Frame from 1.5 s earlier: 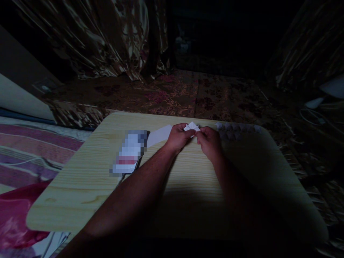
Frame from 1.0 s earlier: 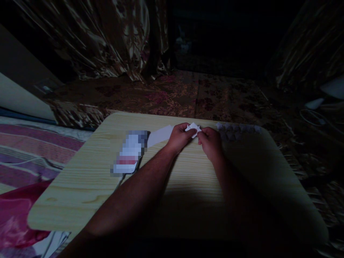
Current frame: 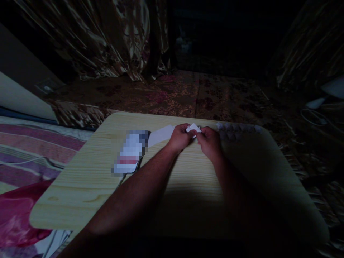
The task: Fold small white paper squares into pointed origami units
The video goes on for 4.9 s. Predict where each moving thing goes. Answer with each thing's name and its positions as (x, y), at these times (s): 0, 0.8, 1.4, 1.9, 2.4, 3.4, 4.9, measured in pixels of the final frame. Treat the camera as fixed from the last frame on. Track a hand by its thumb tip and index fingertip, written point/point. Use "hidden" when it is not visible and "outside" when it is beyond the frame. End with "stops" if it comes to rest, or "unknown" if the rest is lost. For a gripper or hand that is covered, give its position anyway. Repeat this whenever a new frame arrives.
left hand: (200, 132)/(194, 133) (200, 130)/(195, 131) (199, 131)/(193, 132) (199, 131)/(192, 133) (200, 130)/(193, 133) (197, 128)/(192, 131) (195, 129)/(194, 126)
right hand: (196, 132)/(197, 136) (198, 131)/(198, 135) (197, 131)/(197, 135) (197, 132)/(198, 136) (197, 131)/(197, 134) (199, 130)/(200, 135) (198, 128)/(200, 129)

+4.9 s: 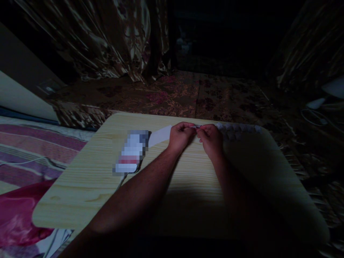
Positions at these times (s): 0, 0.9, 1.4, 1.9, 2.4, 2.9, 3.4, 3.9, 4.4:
small folded white paper: (196, 128) (197, 128) (195, 130) (196, 133) stops
left hand: (195, 129)/(194, 126) (197, 131)/(193, 117) (195, 130)/(193, 125) (197, 132)/(196, 128) stops

